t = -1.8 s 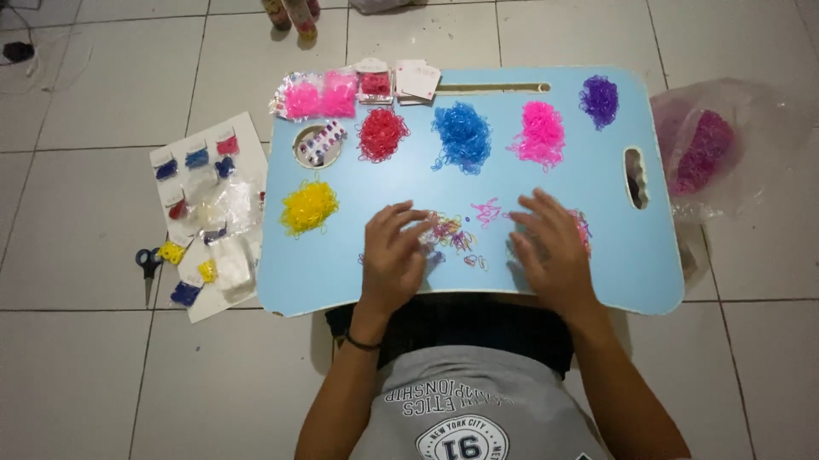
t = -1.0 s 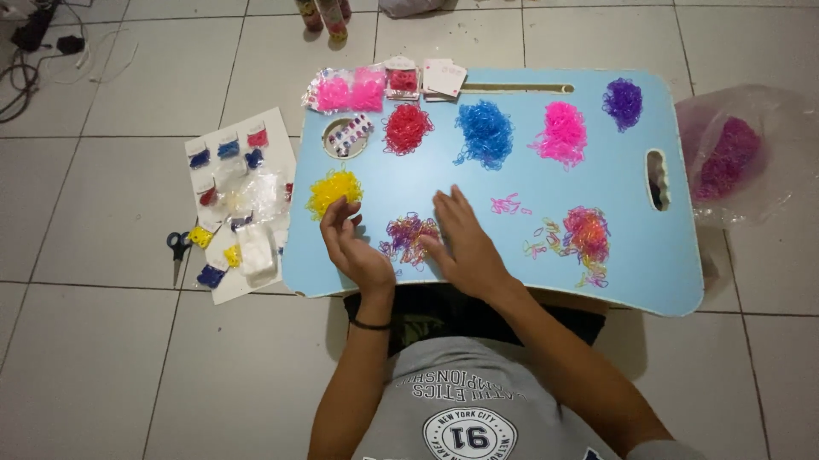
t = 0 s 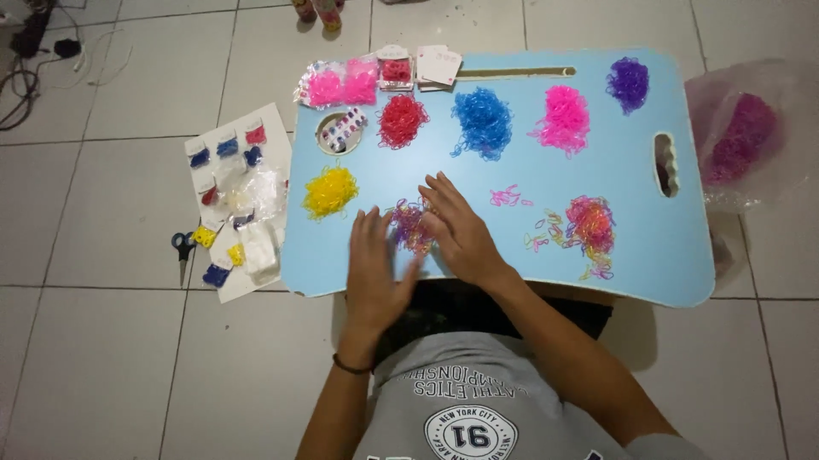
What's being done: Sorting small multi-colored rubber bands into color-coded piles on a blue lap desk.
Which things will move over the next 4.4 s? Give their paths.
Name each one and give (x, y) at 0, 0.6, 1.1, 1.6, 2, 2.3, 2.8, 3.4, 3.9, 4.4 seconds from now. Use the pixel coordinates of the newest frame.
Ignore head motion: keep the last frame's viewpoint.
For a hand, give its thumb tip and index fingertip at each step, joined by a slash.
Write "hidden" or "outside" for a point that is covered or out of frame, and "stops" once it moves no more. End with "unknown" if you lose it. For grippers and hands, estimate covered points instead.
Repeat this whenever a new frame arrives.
purple, yellow and orange mixed rubber band pile: (409, 226) (436, 206) (428, 203) (419, 200) (413, 197) stops
left hand: (422, 257)/(391, 212) (459, 211)/(447, 176) (473, 244)/(467, 192) (472, 165)/(464, 161) (486, 144)/(486, 139) (481, 145)/(485, 138) (482, 147)/(486, 142) (472, 139)/(477, 135) (482, 138)/(492, 134) (499, 159)/(506, 154)
right hand: (428, 216)/(417, 187) (483, 198)/(459, 181) (483, 200)/(457, 191) (490, 208)/(474, 234) (484, 210)/(476, 241) stops

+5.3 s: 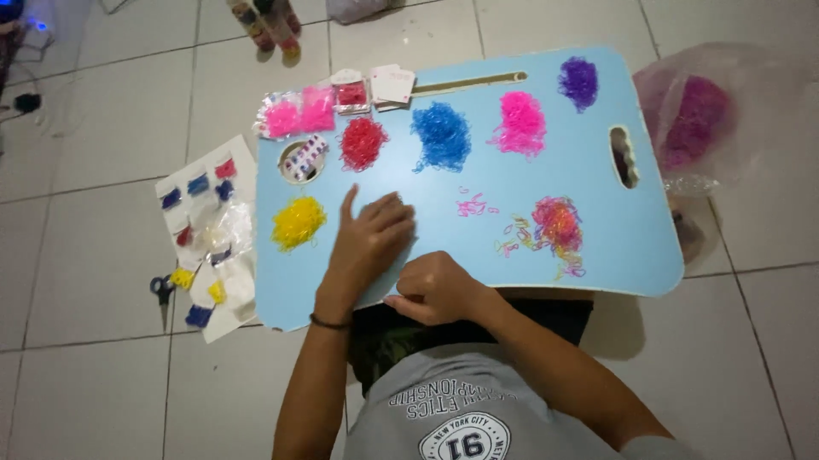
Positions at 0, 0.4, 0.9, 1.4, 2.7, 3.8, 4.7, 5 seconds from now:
pink and orange mixed rubber band pile: (555, 225) (555, 225) (552, 218) (520, 223) (524, 237) stops
left hand: (410, 233)/(414, 227) (425, 236)/(418, 194) (426, 229)/(422, 195) (427, 230)/(425, 199) (501, 242)/(512, 215) (500, 245)/(510, 220) (488, 235)/(498, 218) (486, 245)/(496, 236)
right hand: (389, 296)/(426, 302) (393, 292)/(429, 297) (518, 250)/(571, 191) (496, 244)/(506, 211) (498, 252)/(544, 195) (508, 265)/(514, 205) (509, 271)/(506, 215) (510, 269)/(509, 218)

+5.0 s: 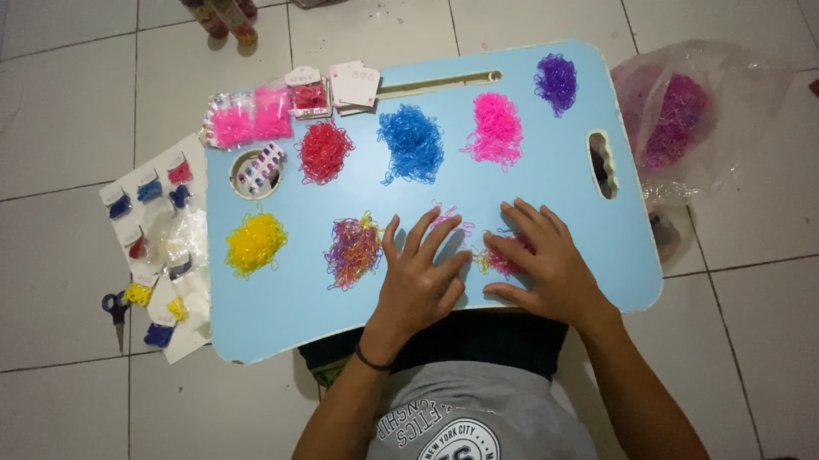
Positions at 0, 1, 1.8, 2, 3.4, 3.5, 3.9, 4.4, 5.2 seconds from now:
left hand: (459, 268)/(470, 258) (459, 265)/(473, 258) (456, 266)/(470, 260) (456, 264)/(468, 258) (518, 310)/(531, 284) (508, 308)/(520, 280) (440, 248)/(450, 235) (475, 264)/(487, 240) (464, 266)/(470, 259)
right hand: (485, 291)/(482, 238) (485, 300)/(475, 253) (481, 301)/(470, 255) (483, 299)/(476, 256) (549, 238)/(550, 249) (544, 240)/(546, 249) (536, 235)/(535, 243) (489, 272)/(489, 242) (492, 264)/(495, 247)

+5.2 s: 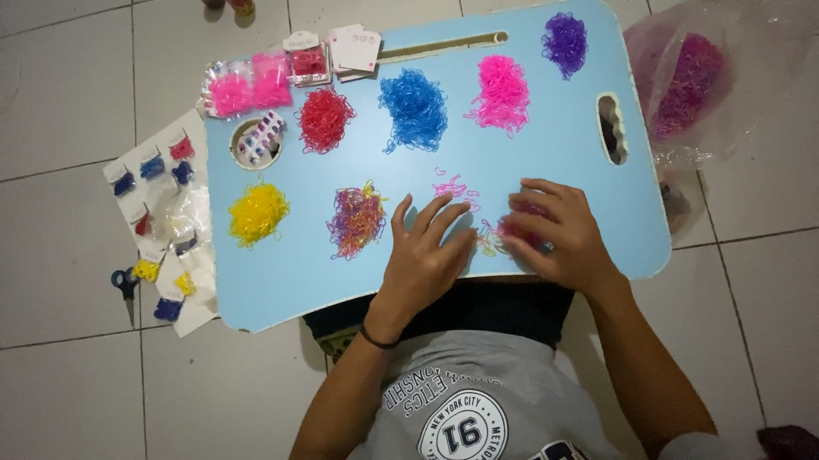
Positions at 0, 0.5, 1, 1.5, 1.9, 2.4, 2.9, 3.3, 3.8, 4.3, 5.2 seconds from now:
small cluster of loose pink rubber bands: (454, 190) (454, 190) (454, 190) (454, 190) (454, 190) (454, 190) (454, 190) (454, 190) (454, 190) (454, 190) (469, 199)
left hand: (469, 241)/(476, 234) (479, 251)/(488, 228) (473, 248)/(473, 242) (478, 258)/(486, 241) (479, 250)/(485, 234) (477, 247)/(472, 237) (485, 245)/(484, 204) (488, 251)/(490, 222) (489, 255)/(482, 238) (490, 255)/(490, 224) (490, 253)/(487, 222)
right hand: (499, 239)/(502, 220) (498, 246)/(497, 230) (489, 271)/(486, 243) (495, 257)/(496, 237) (493, 253)/(492, 231) (492, 252)/(492, 221) (506, 234)/(509, 214) (498, 245)/(500, 230) (505, 237)/(511, 228) (499, 238)/(504, 209) (496, 244)/(496, 215)

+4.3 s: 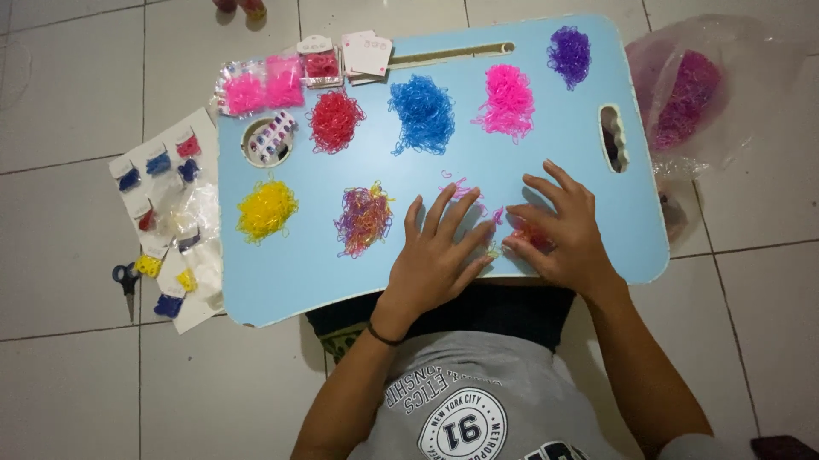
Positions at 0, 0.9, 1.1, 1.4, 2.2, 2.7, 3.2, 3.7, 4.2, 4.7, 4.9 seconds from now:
left hand: (491, 257)/(492, 225) (491, 254)/(489, 224) (490, 255)/(490, 228) (490, 253)/(487, 232) (490, 251)/(485, 236) (487, 248)/(477, 233) (482, 245)/(479, 227) (479, 243)/(479, 222) (470, 243)/(480, 228) (470, 246)/(488, 228) (460, 243)/(475, 226)
right hand: (500, 240)/(505, 212) (497, 246)/(498, 217) (498, 250)/(497, 221) (500, 245)/(498, 221) (497, 244)/(499, 230) (495, 245)/(494, 215) (494, 253)/(490, 226) (490, 259)/(490, 217) (491, 273)/(486, 244) (491, 265)/(493, 234) (492, 263)/(493, 232)

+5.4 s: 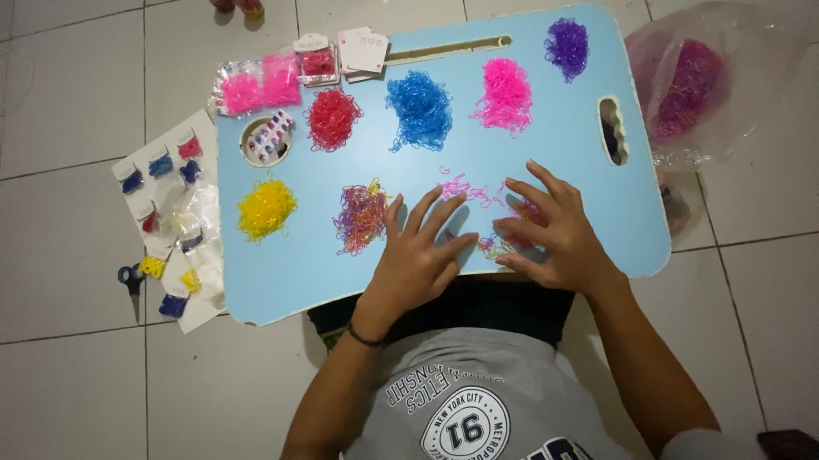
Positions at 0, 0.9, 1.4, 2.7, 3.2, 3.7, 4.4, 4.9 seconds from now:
left hand: (457, 254)/(475, 240) (460, 243)/(463, 233) (466, 256)/(461, 248) (463, 265)/(467, 242) (482, 259)/(485, 234) (464, 236)/(467, 222) (453, 228)/(452, 207) (468, 241)/(470, 204)
right hand: (492, 259)/(494, 227) (492, 259)/(493, 228) (494, 257)/(495, 226) (490, 268)/(493, 238) (492, 269)/(494, 237) (493, 266)/(497, 236) (495, 248)/(496, 200) (487, 225)/(484, 180)

